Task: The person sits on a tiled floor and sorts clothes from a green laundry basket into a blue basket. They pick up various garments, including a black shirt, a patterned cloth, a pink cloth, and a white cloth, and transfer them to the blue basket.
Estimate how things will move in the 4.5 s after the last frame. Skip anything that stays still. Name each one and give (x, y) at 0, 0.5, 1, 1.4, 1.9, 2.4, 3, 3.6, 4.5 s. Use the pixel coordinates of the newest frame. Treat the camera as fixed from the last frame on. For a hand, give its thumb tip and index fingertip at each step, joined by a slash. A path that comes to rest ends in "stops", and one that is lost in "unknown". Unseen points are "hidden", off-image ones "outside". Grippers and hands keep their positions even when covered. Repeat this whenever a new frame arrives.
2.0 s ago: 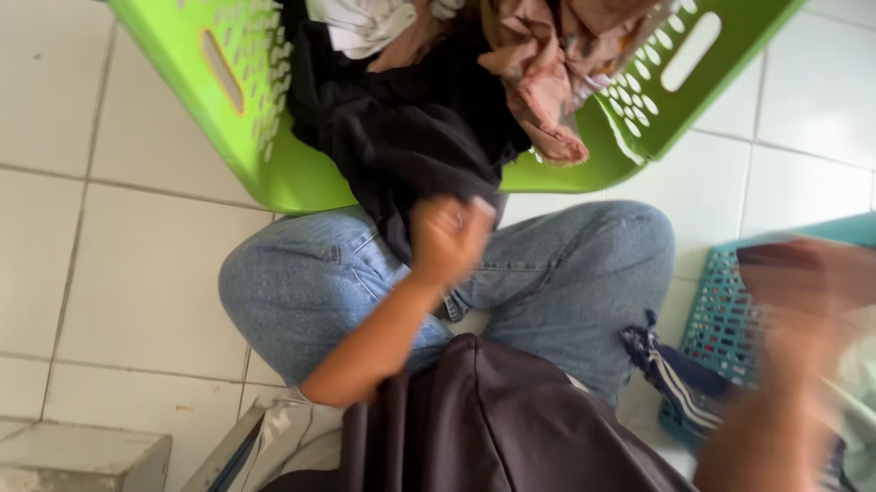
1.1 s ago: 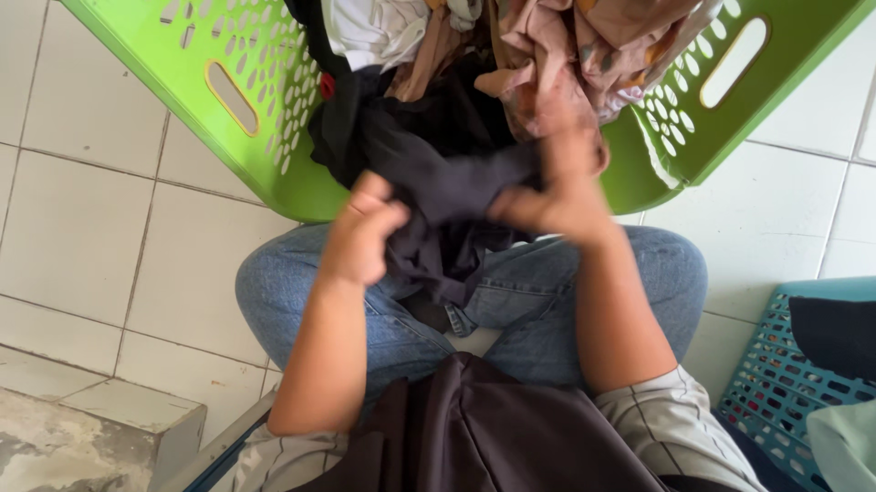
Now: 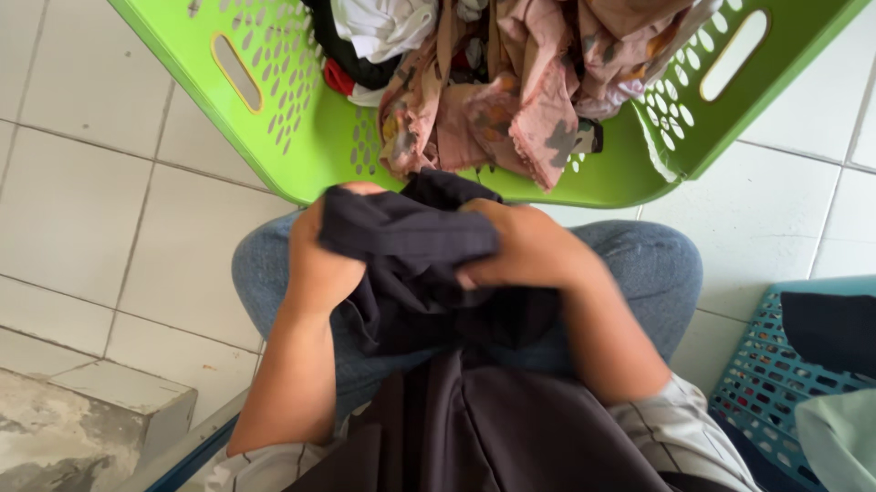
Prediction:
black garment: (431, 260) (428, 241) (473, 221) (454, 204) (463, 219) (444, 218) (479, 225) (441, 143) (471, 148)
left hand: (403, 224)/(395, 200) (423, 220)/(420, 203) (423, 212)/(434, 183) (412, 195)/(451, 189) (406, 213)/(449, 197) (372, 242)/(428, 184) (381, 299)/(405, 235) (477, 226)/(469, 202) (441, 181)/(429, 150)
right hand: (476, 286)/(466, 230) (484, 254)/(480, 219) (525, 166)/(546, 126) (496, 205)/(494, 171) (519, 177)/(513, 155) (527, 180)/(541, 166) (650, 192)/(633, 170) (477, 187)/(492, 178) (624, 106)/(654, 77)

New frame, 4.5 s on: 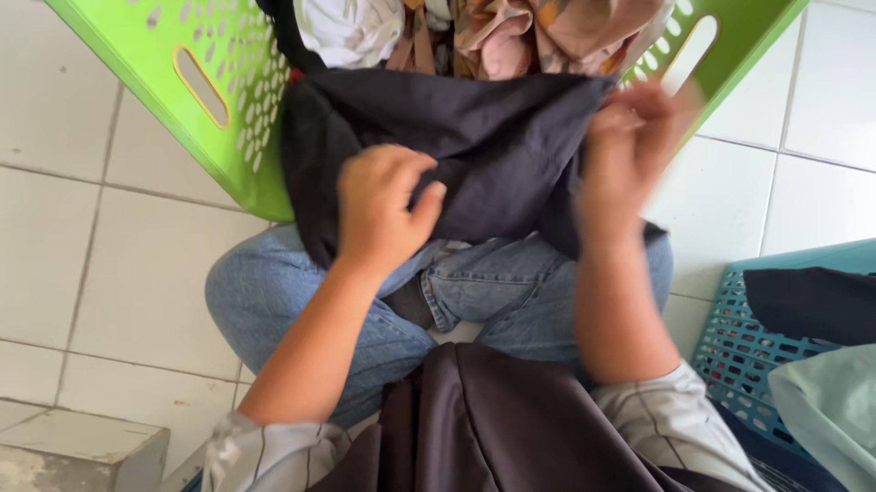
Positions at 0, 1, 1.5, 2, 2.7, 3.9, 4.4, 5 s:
black garment: (458, 157) (436, 178) (437, 179) (444, 226) (449, 219) (467, 193) (642, 351) outside
left hand: (429, 191)/(415, 161) (413, 175)/(411, 150) (425, 209)/(414, 174) (446, 182)/(437, 155) (444, 282)/(444, 262) (467, 256)/(457, 251) (399, 214)/(403, 193) (386, 229)/(391, 203)
right hand: (604, 109)/(630, 81) (490, 235)/(509, 237) (532, 255)/(522, 242) (602, 358)/(589, 367) (613, 282)/(622, 274) (467, 263)/(471, 198) unknown

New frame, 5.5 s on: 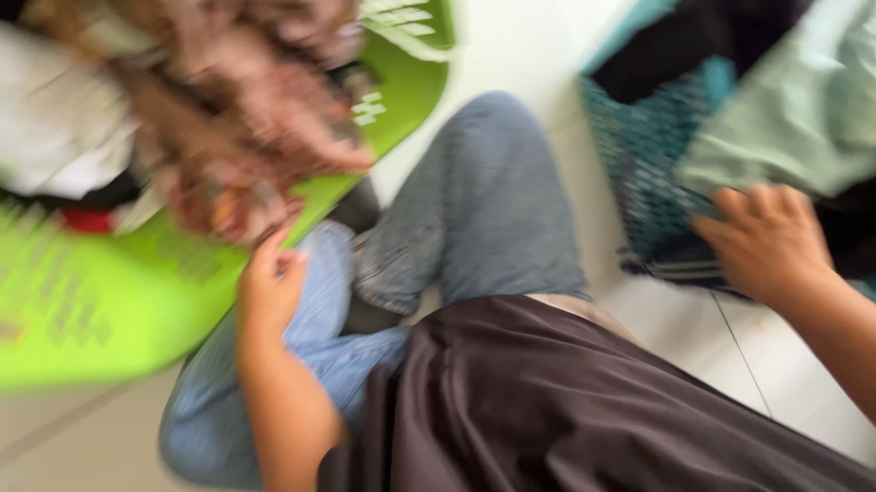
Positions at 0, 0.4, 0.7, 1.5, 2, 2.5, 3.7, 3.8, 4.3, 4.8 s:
pink patterned garment: (239, 116) (239, 116) (239, 116) (341, 179) (355, 263) (377, 222) (414, 198) (435, 195) (606, 115) (699, 72)
navy and white patterned cloth: (684, 260) hidden hidden hidden hidden hidden hidden hidden outside outside
left hand: (303, 256)/(286, 230) (325, 224)/(301, 205) (307, 209)/(284, 192) (403, 259)/(435, 237) (372, 250)/(377, 208) (429, 321)/(450, 287) (413, 194)/(398, 162) (486, 213)/(470, 149) (353, 187)/(345, 163) (360, 201)/(356, 181)

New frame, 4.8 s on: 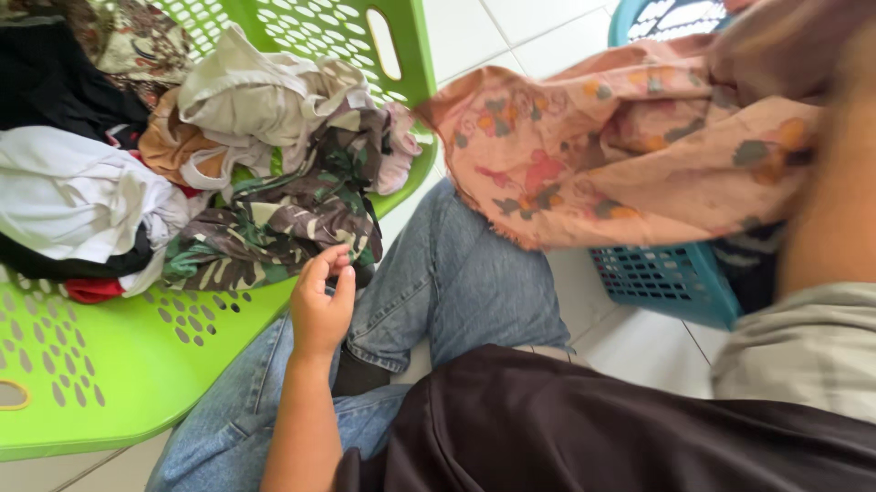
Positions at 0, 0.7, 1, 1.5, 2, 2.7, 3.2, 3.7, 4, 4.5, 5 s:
pink patterned garment: (643, 150) (674, 131) (730, 110) (772, 92) (743, 99) (707, 106) stops
camouflage garment: (287, 219) (287, 219) (287, 219) (287, 219) (295, 220) (375, 213) (343, 219) (334, 236) (346, 243) (354, 297) (340, 301)
left hand: (347, 270)/(343, 251) (321, 265)/(319, 251) (301, 269)/(299, 254) (289, 268)/(287, 253) (343, 270)/(310, 244) (243, 286)/(231, 257) (358, 267)/(287, 239) (263, 258)/(276, 234) (246, 276)/(276, 248) (343, 317)/(323, 292) (308, 314)/(295, 298)
right hand: (782, 30)/outside (577, 188)/(556, 127) (561, 162)/(559, 122) (734, 90)/(773, 57) (589, 134)/(601, 102) (456, 144)/(426, 152) (369, 169)/(369, 166) (368, 196)/(351, 160) (370, 196)/(355, 191) (341, 290)/(315, 267) (344, 292)/(319, 270)

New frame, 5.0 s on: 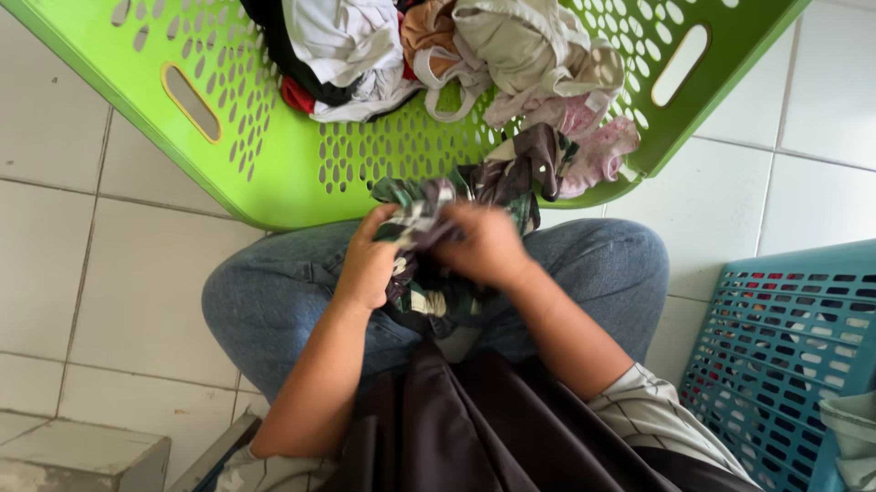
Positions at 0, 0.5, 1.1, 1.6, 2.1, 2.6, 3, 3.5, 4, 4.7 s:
camouflage garment: (438, 246) (464, 220) (476, 216) (443, 223) (405, 217) (425, 209) (476, 222) (505, 221) (503, 225) (510, 226)
left hand: (410, 236)/(411, 216) (430, 208)/(426, 180) (461, 251)/(446, 218) (417, 238)/(418, 211) (399, 200)/(403, 176) (415, 199)/(416, 175) (457, 215)/(448, 185) (482, 249)/(485, 213) (488, 240)/(486, 200) (486, 236)/(485, 203)
right hand: (449, 242)/(447, 210) (491, 194)/(484, 163) (488, 197)/(493, 172) (455, 199)/(456, 179) (417, 235)/(428, 204) (433, 247)/(453, 206) (501, 234)/(498, 194) (512, 232)/(518, 200) (514, 220)/(518, 189) (515, 229)/(519, 206)

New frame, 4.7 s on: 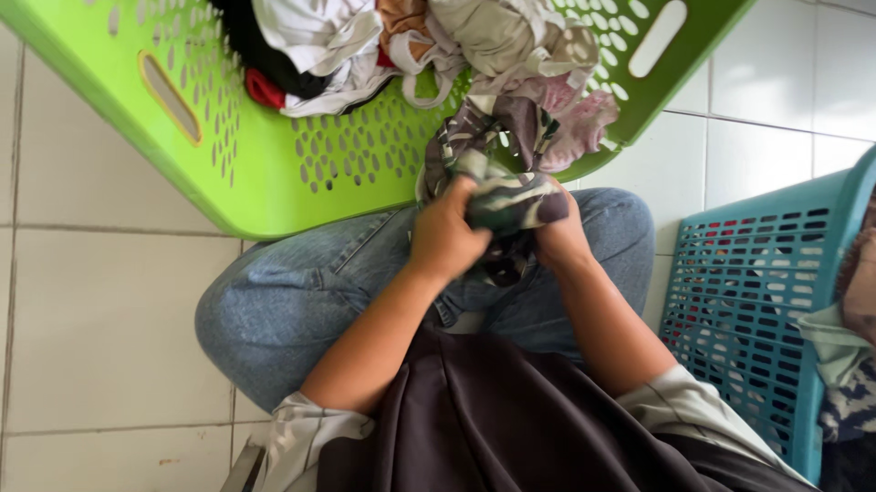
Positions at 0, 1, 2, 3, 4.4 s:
camouflage garment: (506, 208) (494, 209) (476, 217) (475, 203) (470, 208)
left hand: (487, 220)/(483, 187) (490, 224)/(487, 186) (487, 221)/(500, 201) (465, 213)/(487, 184) (434, 215)/(489, 200)
right hand: (509, 210)/(510, 188) (517, 217)/(507, 186) (539, 195)/(555, 181) (566, 195)/(566, 200) (518, 240)/(554, 189)

